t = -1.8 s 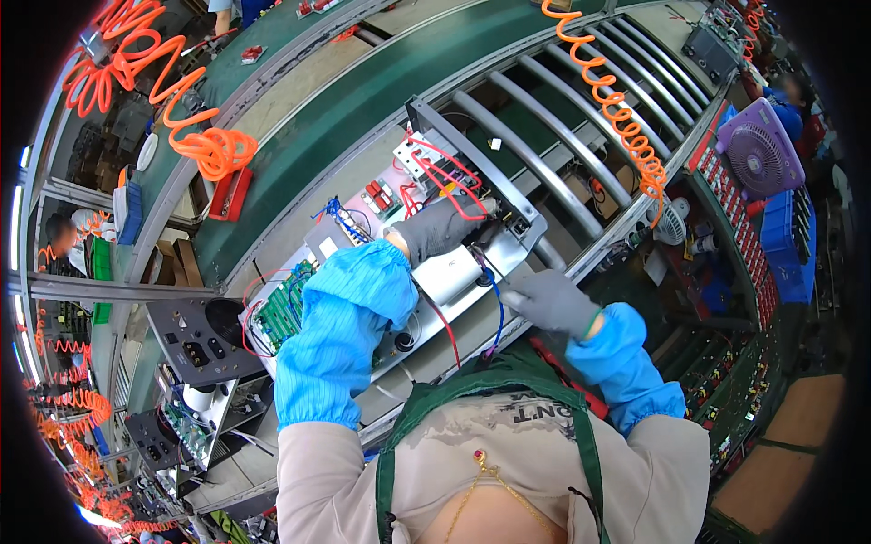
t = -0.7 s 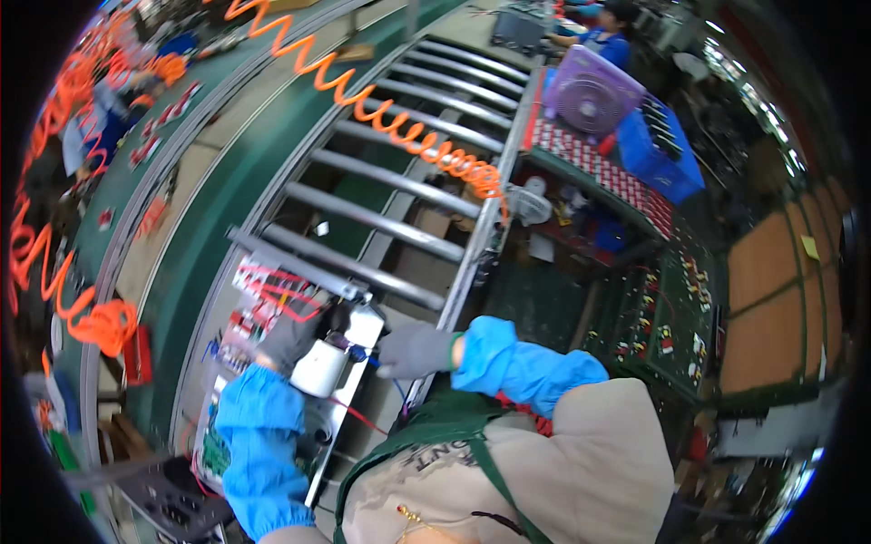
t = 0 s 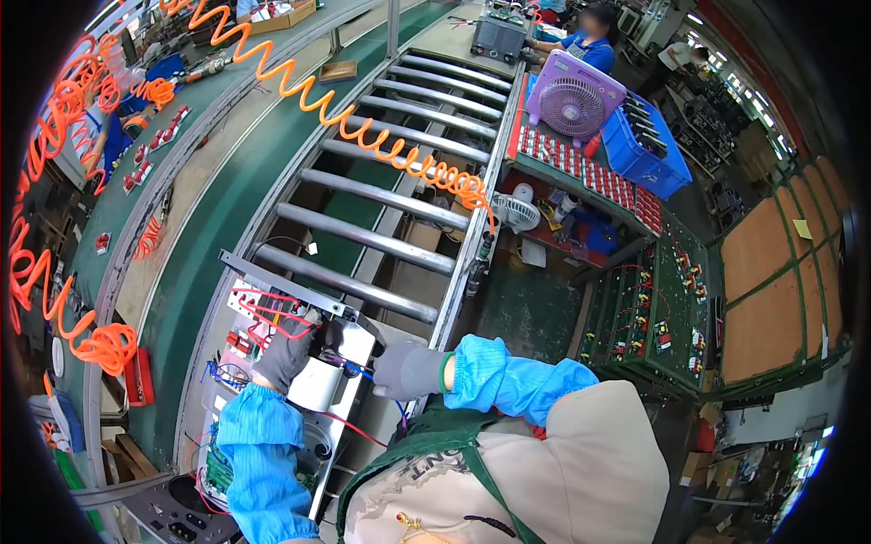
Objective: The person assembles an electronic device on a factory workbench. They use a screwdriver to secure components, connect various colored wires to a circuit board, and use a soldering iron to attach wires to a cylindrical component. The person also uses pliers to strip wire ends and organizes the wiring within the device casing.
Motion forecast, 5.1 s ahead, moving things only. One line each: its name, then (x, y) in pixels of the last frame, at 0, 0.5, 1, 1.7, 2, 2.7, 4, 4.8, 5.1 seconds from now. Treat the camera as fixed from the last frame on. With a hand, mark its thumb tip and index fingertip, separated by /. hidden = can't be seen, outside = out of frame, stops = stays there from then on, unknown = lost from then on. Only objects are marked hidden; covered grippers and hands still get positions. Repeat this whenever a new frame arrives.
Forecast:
metal socket wrench: (359, 370) (362, 369) (377, 369) (380, 366) (429, 395) outside outside outside outside
blue cable: (400, 405) (400, 405) (400, 405) (400, 405) (400, 405) (400, 405) (400, 405) (384, 381) (333, 342)
red cable: (348, 426) (348, 426) (348, 426) (348, 426) (348, 426) (348, 426) (348, 426) (353, 395) (315, 370)
left hand: (309, 337)/(316, 321) (313, 336)/(322, 323) (327, 328)/(332, 320) (325, 324)/(327, 323) (408, 412)/(399, 379) outside outside (392, 379)/(383, 368) (354, 365)/(354, 357)
right hand: (381, 389)/(395, 382) (390, 392)/(390, 389) (385, 394)/(395, 383) (383, 388)/(385, 379) (454, 406)/(451, 405) (377, 284)/(371, 273) (365, 326)/(365, 297) (399, 382)/(394, 376) (330, 345)/(328, 330)

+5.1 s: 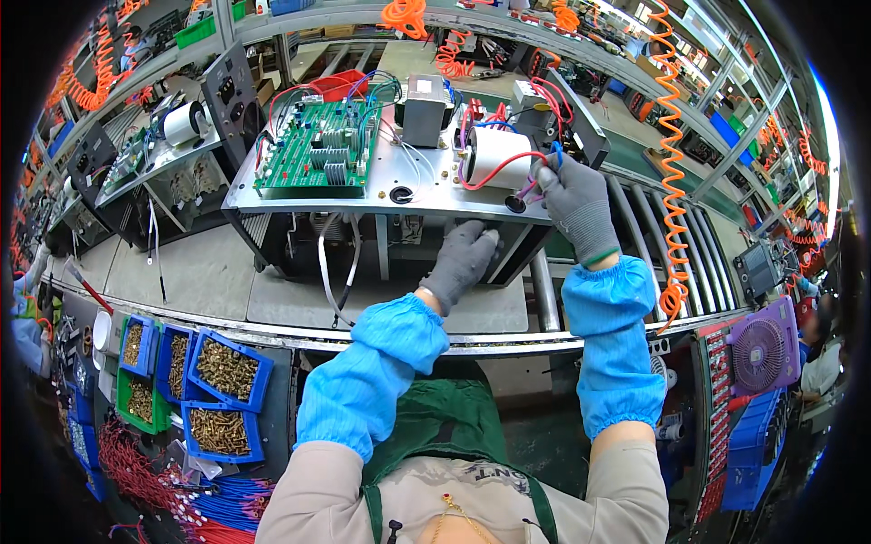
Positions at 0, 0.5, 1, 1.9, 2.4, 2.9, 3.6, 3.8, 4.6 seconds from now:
blue cable: (558, 154) (564, 165) (536, 177) (523, 196) stops
red cable: (501, 166) (481, 202) stops
white sleeved cable: (323, 258) (323, 258) (323, 258) (323, 258) (352, 274) (364, 291) (324, 275) (323, 267) hidden
left hand: (495, 234)/(497, 239) (499, 241)/(492, 250) (491, 234)/(496, 234) (389, 289)/(389, 264) (342, 291)/(357, 271) (336, 300)/(349, 280) (358, 301)/(367, 294) (384, 298)/(391, 291) (345, 272)/(347, 274)
right hand: (537, 168)/(543, 170) (543, 194)/(548, 178) (510, 201)/(520, 194) (491, 259)/(485, 236) (384, 272)/(370, 281) (397, 335)/(397, 339) (403, 357)/(396, 329) (429, 336)/(424, 322) (408, 284)/(411, 280)

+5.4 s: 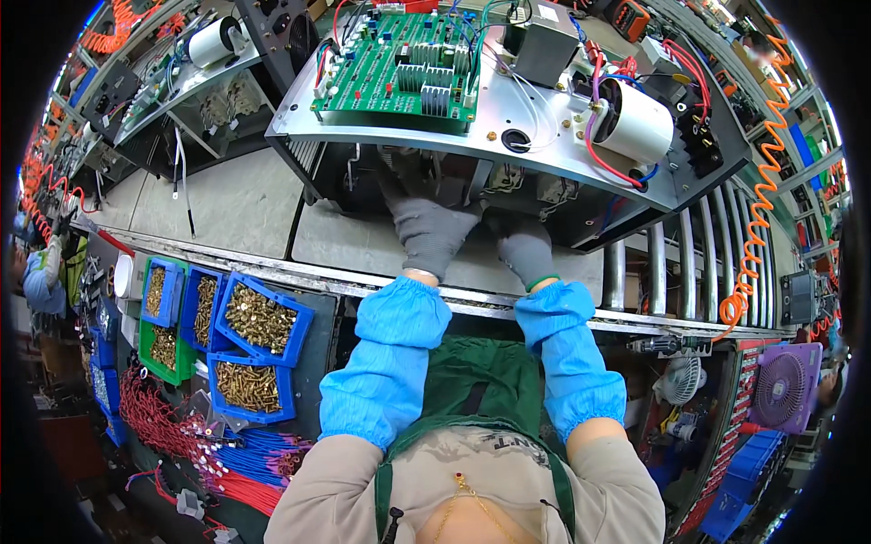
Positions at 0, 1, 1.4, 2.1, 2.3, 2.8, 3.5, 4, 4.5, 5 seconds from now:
white sleeved cable: (476, 208) (521, 233) (508, 226) (511, 213) (511, 213) (511, 213) hidden hidden hidden hidden
white sleeved cable: (423, 195) (423, 195) (423, 195) (468, 230) (441, 214) (431, 221) (458, 203) (474, 191) (475, 194) hidden
left hand: (472, 202)/(415, 162) (476, 194)/(451, 197) (429, 197)/(416, 185) (461, 241)/(481, 231) (437, 249)/(451, 242) (432, 230)/(435, 223) (449, 202)/(447, 200) (489, 197)/(439, 167) (487, 202)/(463, 206) (499, 200)/(489, 197)
right hand: (490, 236)/(501, 240) (571, 273)/(573, 260) (563, 234)/(555, 229) (507, 270)/(514, 256) (472, 255)/(478, 241) (472, 238)/(466, 244) (478, 222)/(484, 219) (486, 211)/(492, 210) (517, 223)/(517, 224) (529, 213)/(531, 200)

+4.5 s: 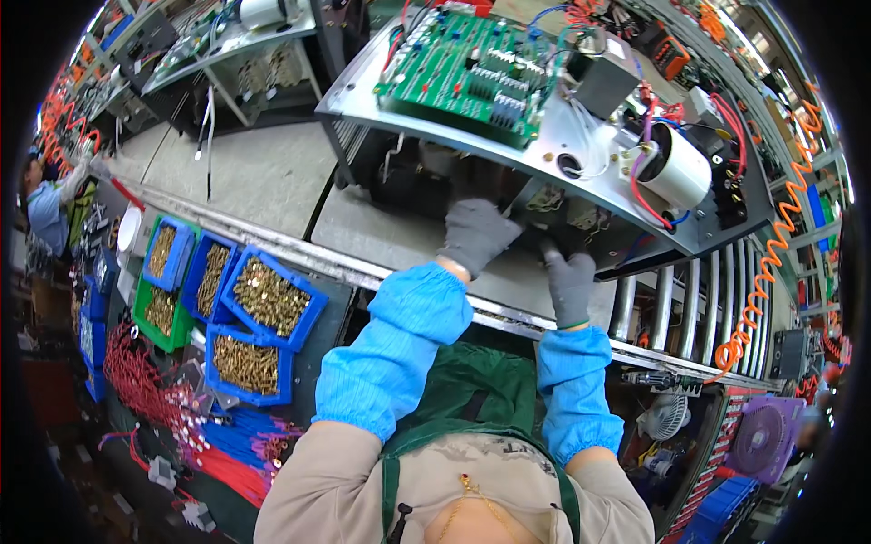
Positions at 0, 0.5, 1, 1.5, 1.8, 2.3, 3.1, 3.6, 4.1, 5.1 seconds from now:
black component with twisted red wire: hidden hidden (156, 355) (148, 334) (150, 331) (51, 384) (491, 317) (530, 249) (546, 218) (567, 246)
left hand: (520, 218)/(495, 218) (531, 219)/(520, 214) (169, 299)/(167, 281) (163, 329)/(160, 330) (177, 326)/(176, 324) (52, 367)/(45, 357) (455, 309)/(461, 291) (266, 233)/(200, 197) (528, 227)/(536, 217) (555, 185)/(560, 177)
right hand: (544, 244)/(543, 245) (550, 236)/(554, 223) (539, 263)/(541, 254) (542, 302)/(537, 297) (538, 311)/(533, 306) (536, 313)/(531, 306) (489, 324)/(494, 294) (522, 249)/(536, 243) (590, 183)/(589, 169) (568, 135)/(562, 88)

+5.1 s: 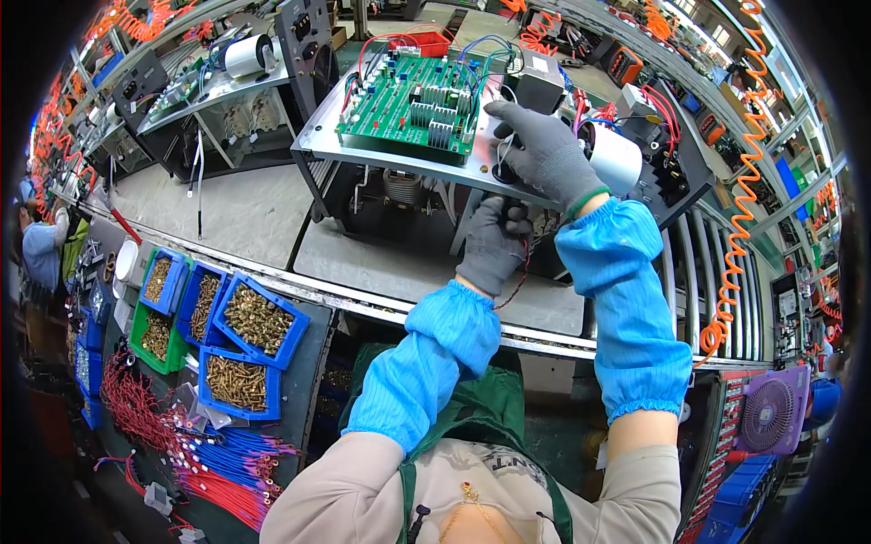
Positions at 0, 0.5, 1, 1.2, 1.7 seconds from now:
black component with twisted red wire: (524, 252) (527, 252) (586, 166) (550, 190) (478, 238)
left hand: (502, 196)/(506, 188) (503, 194)/(515, 185) (450, 280)/(445, 255) (393, 302)/(394, 280) (424, 331)/(432, 319)
right hand: (504, 148)/(493, 108) (503, 173)/(508, 121) (604, 221)/(607, 207) (450, 314)/(442, 294) (575, 435)/(584, 417)

